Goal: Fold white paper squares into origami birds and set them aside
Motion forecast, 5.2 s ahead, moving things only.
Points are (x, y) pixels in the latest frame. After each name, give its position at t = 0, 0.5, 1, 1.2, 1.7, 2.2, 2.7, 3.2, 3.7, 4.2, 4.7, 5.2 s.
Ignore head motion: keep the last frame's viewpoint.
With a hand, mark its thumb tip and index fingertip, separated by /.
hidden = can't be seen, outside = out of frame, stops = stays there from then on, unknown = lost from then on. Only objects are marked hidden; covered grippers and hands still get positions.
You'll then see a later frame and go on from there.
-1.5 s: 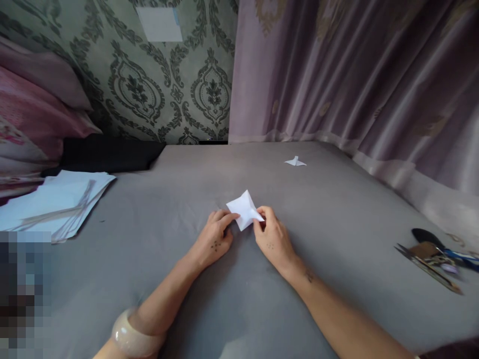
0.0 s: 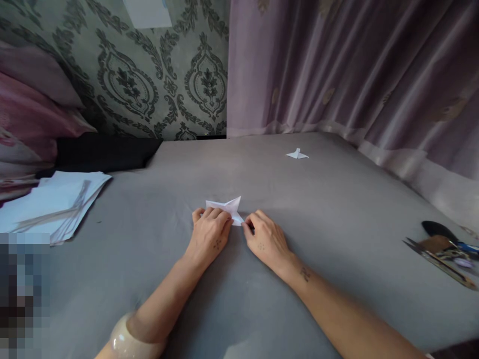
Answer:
partly folded white origami paper: (229, 210) (229, 209) (229, 210) (229, 210) (235, 210) (244, 213) (244, 214) (242, 213) (243, 214) (240, 213) (236, 217) (235, 217)
left hand: (230, 219)/(230, 223) (231, 218)/(232, 221) (227, 221)/(230, 217) (228, 220)/(231, 219) (236, 219)/(237, 221) (224, 230)/(234, 219) (230, 231)/(230, 238) (228, 230)/(227, 235) (233, 235)/(243, 236) (230, 237)/(246, 232) (226, 240)/(234, 248) (217, 234)/(223, 240)
right hand: (247, 224)/(247, 228) (253, 232)/(238, 224) (258, 235)/(250, 240) (258, 236)/(252, 242) (247, 227)/(245, 219) (253, 227)/(246, 225) (243, 230)/(246, 233) (243, 223)/(244, 227) (255, 223)/(254, 209) (256, 229)/(247, 222) (247, 237)/(243, 228) (238, 244)/(234, 235)

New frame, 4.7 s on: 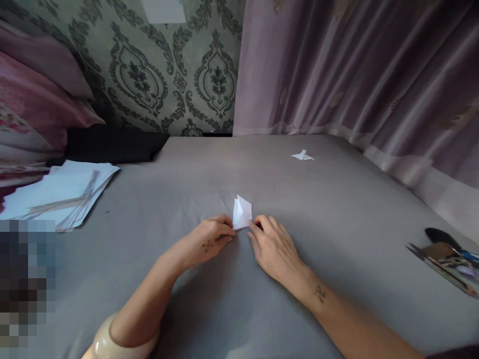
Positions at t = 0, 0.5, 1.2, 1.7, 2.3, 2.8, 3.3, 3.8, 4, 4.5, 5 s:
partly folded white origami paper: (242, 213) (241, 213) (242, 212) (246, 212) (235, 209) (234, 208) (235, 206) stops
left hand: (231, 235)/(239, 244) (223, 229)/(228, 236) (225, 222)/(234, 224) (229, 224)/(240, 226) (232, 219)/(236, 221) (235, 222)/(236, 226) (240, 218)/(239, 221) (232, 216)/(234, 219) (233, 215)/(234, 219) (232, 216)/(236, 212) (232, 219)/(239, 211)
right hand: (252, 234)/(248, 225) (243, 240)/(239, 231) (251, 233)/(245, 227) (255, 218)/(255, 200) (252, 213)/(247, 201) (255, 227)/(250, 228) (251, 225)/(248, 225) (252, 235)/(241, 233) (251, 235)/(242, 232) (247, 233)/(239, 225) (245, 231)/(239, 225)

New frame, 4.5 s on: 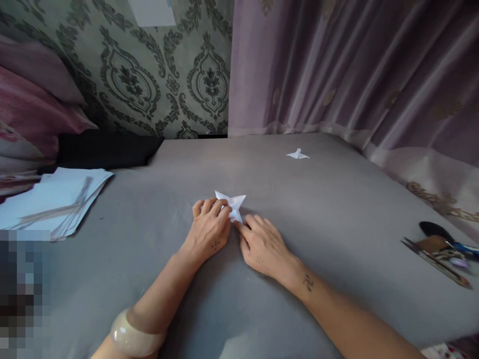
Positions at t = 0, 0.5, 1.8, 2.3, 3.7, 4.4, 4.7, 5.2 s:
partly folded white origami paper: (231, 206) (232, 206) (235, 207) (237, 210) (245, 221) (245, 238) (246, 234) (241, 224)
left hand: (227, 218)/(232, 213) (228, 221)/(235, 213) (229, 225)/(238, 221) (229, 227)/(239, 227) (234, 218)/(233, 199) (241, 226)/(240, 224) (242, 228)/(243, 218) (241, 220)/(236, 208)
right hand: (243, 235)/(235, 226) (241, 232)/(235, 227) (242, 234)/(238, 231) (250, 242)/(245, 242) (257, 215)/(257, 214) (255, 225)/(247, 220) (256, 220)/(250, 219) (252, 222)/(248, 213)

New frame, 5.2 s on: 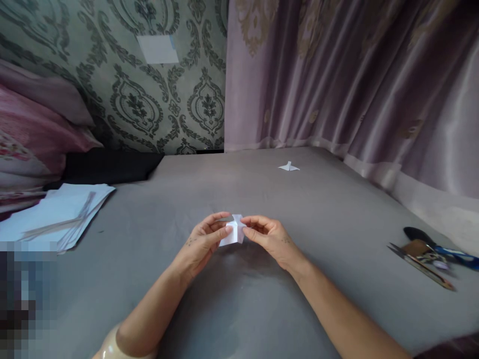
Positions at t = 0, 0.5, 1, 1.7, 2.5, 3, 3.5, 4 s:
partly folded white origami paper: (234, 231) (236, 235) (238, 241) (239, 241) (242, 242) (239, 240) (236, 234) (241, 234)
left hand: (233, 227)/(229, 217) (237, 231)/(236, 231) (238, 234)/(235, 236) (239, 235)/(236, 236) (244, 235)/(241, 235) (235, 224)/(234, 244) (233, 225)/(231, 237) (244, 239)/(239, 235)
right hand: (243, 230)/(240, 222) (241, 231)/(238, 227) (242, 233)/(239, 238) (241, 232)/(236, 233) (244, 231)/(239, 233) (242, 231)/(241, 238) (241, 230)/(239, 242) (243, 236)/(243, 235)

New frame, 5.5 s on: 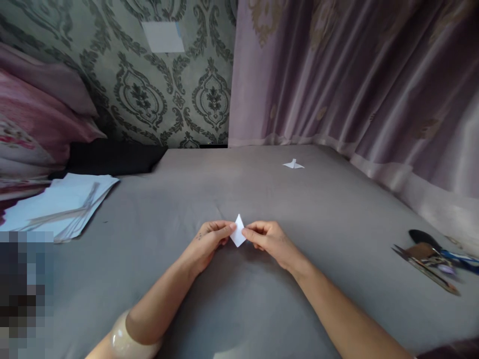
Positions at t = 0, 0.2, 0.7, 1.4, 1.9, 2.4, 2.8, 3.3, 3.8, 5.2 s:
partly folded white origami paper: (239, 231) (239, 228) (236, 222) (235, 224) (235, 221) (235, 221) (235, 221) (235, 221) (238, 223) (243, 222)
left hand: (239, 225)/(242, 233) (239, 229)/(240, 232) (230, 224)/(234, 227) (230, 223)/(234, 223) (229, 217)/(231, 221) (229, 217)/(231, 218) (219, 225)/(233, 223) (228, 218)/(230, 218) (236, 219)/(234, 221) (243, 223)/(243, 222)
right hand: (243, 227)/(243, 236) (242, 230)/(242, 234) (245, 222)/(240, 227) (242, 226)/(238, 223) (241, 216)/(240, 220) (240, 217)/(241, 219) (248, 223)/(234, 218) (252, 226)/(238, 221) (246, 224)/(240, 215) (243, 221)/(241, 224)

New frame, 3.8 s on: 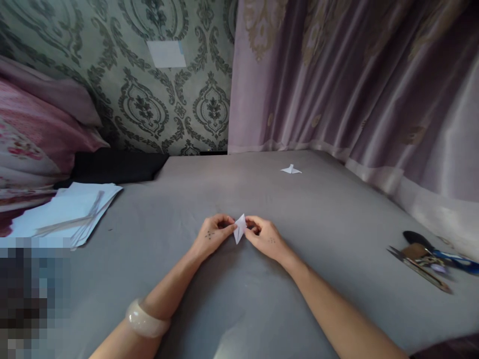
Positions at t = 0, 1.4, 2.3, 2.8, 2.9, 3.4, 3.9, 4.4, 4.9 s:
partly folded white origami paper: (239, 228) (244, 227) (243, 232) stops
left hand: (237, 224)/(235, 226) (244, 228)/(244, 227) (242, 228)/(243, 229) (241, 229)/(243, 230) (241, 228)/(243, 230) (242, 230)/(244, 232) (242, 231)/(244, 234) (240, 230)/(241, 235) (242, 224)/(242, 230)
right hand: (247, 229)/(241, 221) (245, 226)/(243, 229) (245, 226)/(243, 231) (244, 227)/(243, 232) (244, 227)/(243, 232) (245, 229)/(245, 233) (245, 229)/(245, 235) (242, 229)/(243, 235) (246, 224)/(245, 230)

